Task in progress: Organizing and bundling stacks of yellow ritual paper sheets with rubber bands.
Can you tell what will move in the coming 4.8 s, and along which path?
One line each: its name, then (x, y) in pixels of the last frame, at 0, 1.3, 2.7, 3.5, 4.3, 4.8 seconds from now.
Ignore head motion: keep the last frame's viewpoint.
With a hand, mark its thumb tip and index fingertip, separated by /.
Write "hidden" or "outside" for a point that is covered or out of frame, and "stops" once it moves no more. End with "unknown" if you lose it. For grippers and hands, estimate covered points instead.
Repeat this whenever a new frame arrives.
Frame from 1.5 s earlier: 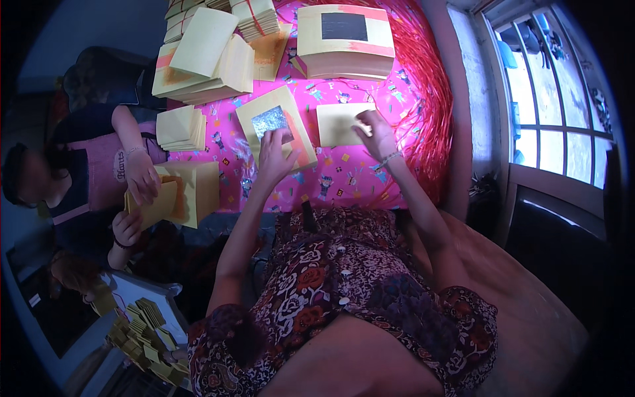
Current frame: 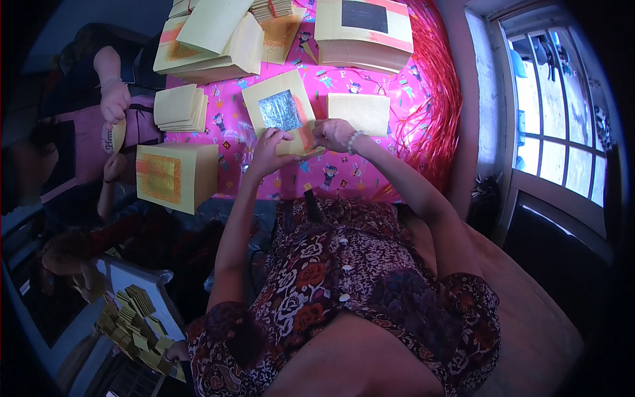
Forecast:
yellow ritual paper sheets with silver foil: (282, 115) (275, 101) stops
left hand: (297, 158)/(290, 137) (259, 121)/(255, 120) (263, 116)/(257, 117) (282, 116)/(263, 112) (281, 117)/(262, 110) (253, 117)/(245, 117)
right hand: (317, 143)/(320, 140) (303, 104)/(313, 103) (304, 103)/(315, 98) (293, 116)/(297, 109) (291, 119)/(296, 112) (289, 115)/(288, 106)

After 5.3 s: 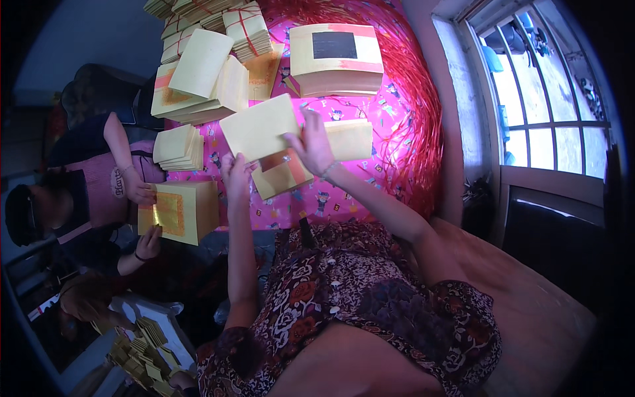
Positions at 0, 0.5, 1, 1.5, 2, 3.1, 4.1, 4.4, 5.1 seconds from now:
yellow ritual paper sheets with silver foil: (260, 129) (353, 138) (338, 139) stops
left hand: (241, 153)/(241, 150) (305, 134)/(308, 136) (321, 136)/(306, 125) (316, 139)/(302, 123) (322, 148)/(310, 122) (338, 163)/(327, 139) (335, 162)/(329, 139) (335, 162)/(328, 138) (312, 175)/(300, 153)
right hand: (288, 136)/(301, 111) (376, 144)/(375, 142) (360, 142)/(362, 140) (357, 143)/(361, 141) (356, 143)/(360, 139) (358, 162)/(366, 140) (359, 160)/(368, 142) (358, 159)/(368, 149) (339, 155)/(338, 143)

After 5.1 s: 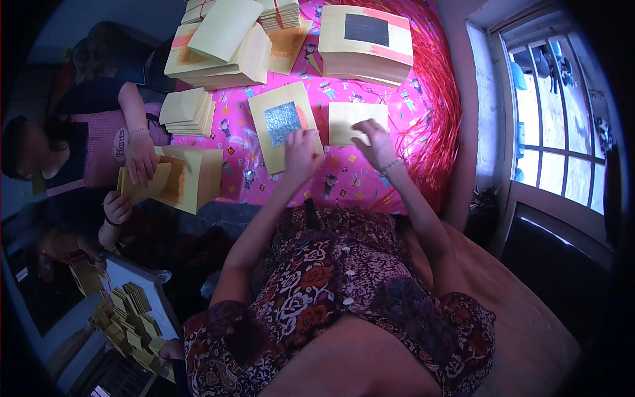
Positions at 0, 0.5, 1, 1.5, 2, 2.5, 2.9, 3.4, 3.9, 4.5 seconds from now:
yellow ritual paper sheets with silver foil: (284, 125) (285, 124) (285, 124) (285, 123) (282, 115) (278, 109) (282, 111) (282, 112) (281, 112) (281, 107)
left hand: (325, 156)/(316, 132) (300, 167)/(292, 147) (301, 168)/(292, 147) (300, 167)/(292, 147) (268, 149)/(265, 137) (261, 125)/(258, 126) (264, 126)/(255, 121) (263, 127)/(250, 116) (268, 122)/(259, 120) (285, 128)/(266, 122)
right hand: (356, 141)/(357, 128) (317, 164)/(316, 145) (318, 159)/(321, 152) (316, 158)/(320, 152) (310, 135)/(316, 132) (304, 113)/(313, 109) (308, 117)/(316, 112) (309, 117)/(319, 113) (306, 116)/(319, 111) (297, 127)/(301, 118)

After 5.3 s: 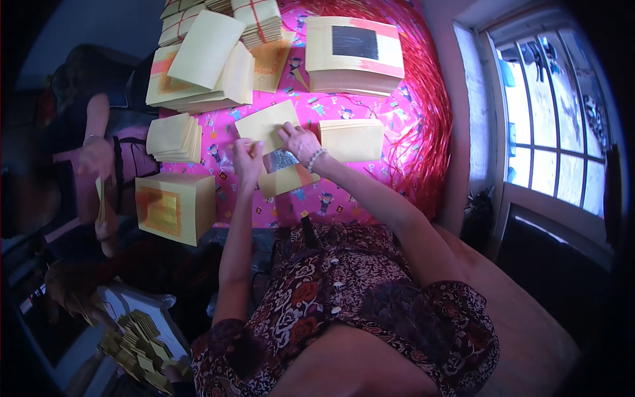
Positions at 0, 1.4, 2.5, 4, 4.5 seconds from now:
yellow ritual paper sheets with silver foil: (268, 126) (346, 137) (347, 136) (354, 140) (354, 140)
yellow ritual paper sheets with silver foil: (284, 168) (284, 168) (284, 168) (276, 148) (278, 149)
left hand: (262, 143)/(249, 141) (321, 146)/(310, 139) (322, 144)/(309, 125) (292, 188)/(284, 169) (292, 188)/(283, 169)
right hand: (285, 147)/(284, 135) (367, 142)/(372, 137) (368, 137)/(377, 133) (311, 175)/(314, 171) (311, 176)/(313, 171)

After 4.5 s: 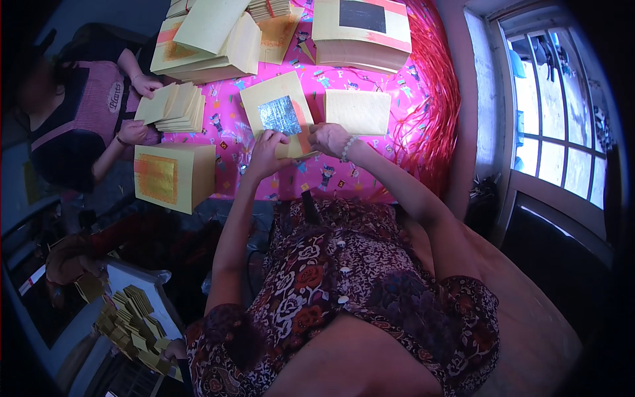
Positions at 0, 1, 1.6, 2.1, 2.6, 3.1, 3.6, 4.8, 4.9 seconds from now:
yellow ritual paper sheets with silver foil: (280, 117) (277, 118) (273, 102) (276, 104) (276, 105) (275, 101) (274, 100) (275, 98) (278, 96)
left hand: (293, 161)/(285, 142) (290, 167)/(283, 142) (259, 120)/(254, 117) (262, 115)/(249, 117) (261, 114)/(248, 115) (278, 116)/(265, 109) (281, 118)/(264, 110) (248, 113)/(242, 117) (252, 113)/(246, 118)
right hand: (313, 150)/(315, 145) (310, 142)/(313, 137) (296, 111)/(305, 102) (298, 105)/(309, 100) (297, 104)/(309, 100) (296, 102)/(309, 95) (291, 114)/(294, 108) (292, 118)/(290, 112) (292, 117)/(290, 112)

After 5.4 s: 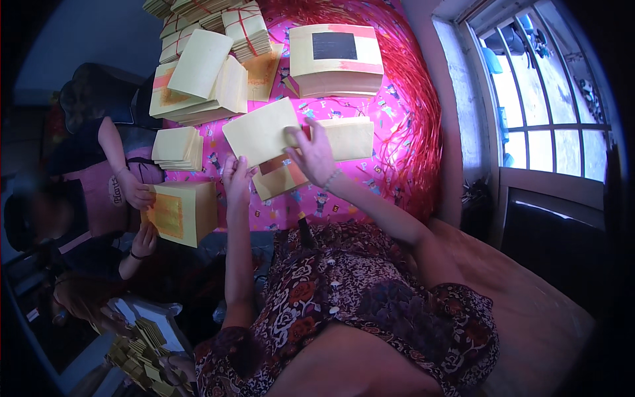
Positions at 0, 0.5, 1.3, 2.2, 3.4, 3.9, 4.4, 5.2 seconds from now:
yellow ritual paper sheets with silver foil: (262, 132) (339, 137) stops
yellow ritual paper sheets with silver foil: (279, 174) (279, 174) (279, 174) (279, 174) (267, 152) (266, 151) (261, 149) (249, 131)
left hand: (243, 155)/(244, 149) (316, 151)/(307, 145) (318, 151)/(306, 141) (315, 155)/(313, 144) (290, 190)/(283, 173) (290, 188)/(283, 172) (282, 183)/(279, 174) (249, 151)/(246, 148)
right hand: (291, 148)/(296, 127) (365, 145)/(369, 137) (363, 149)/(368, 141) (364, 142)/(366, 127) (307, 176)/(308, 172) (305, 173)/(308, 169) (304, 167)/(301, 159) (286, 140)/(295, 134)

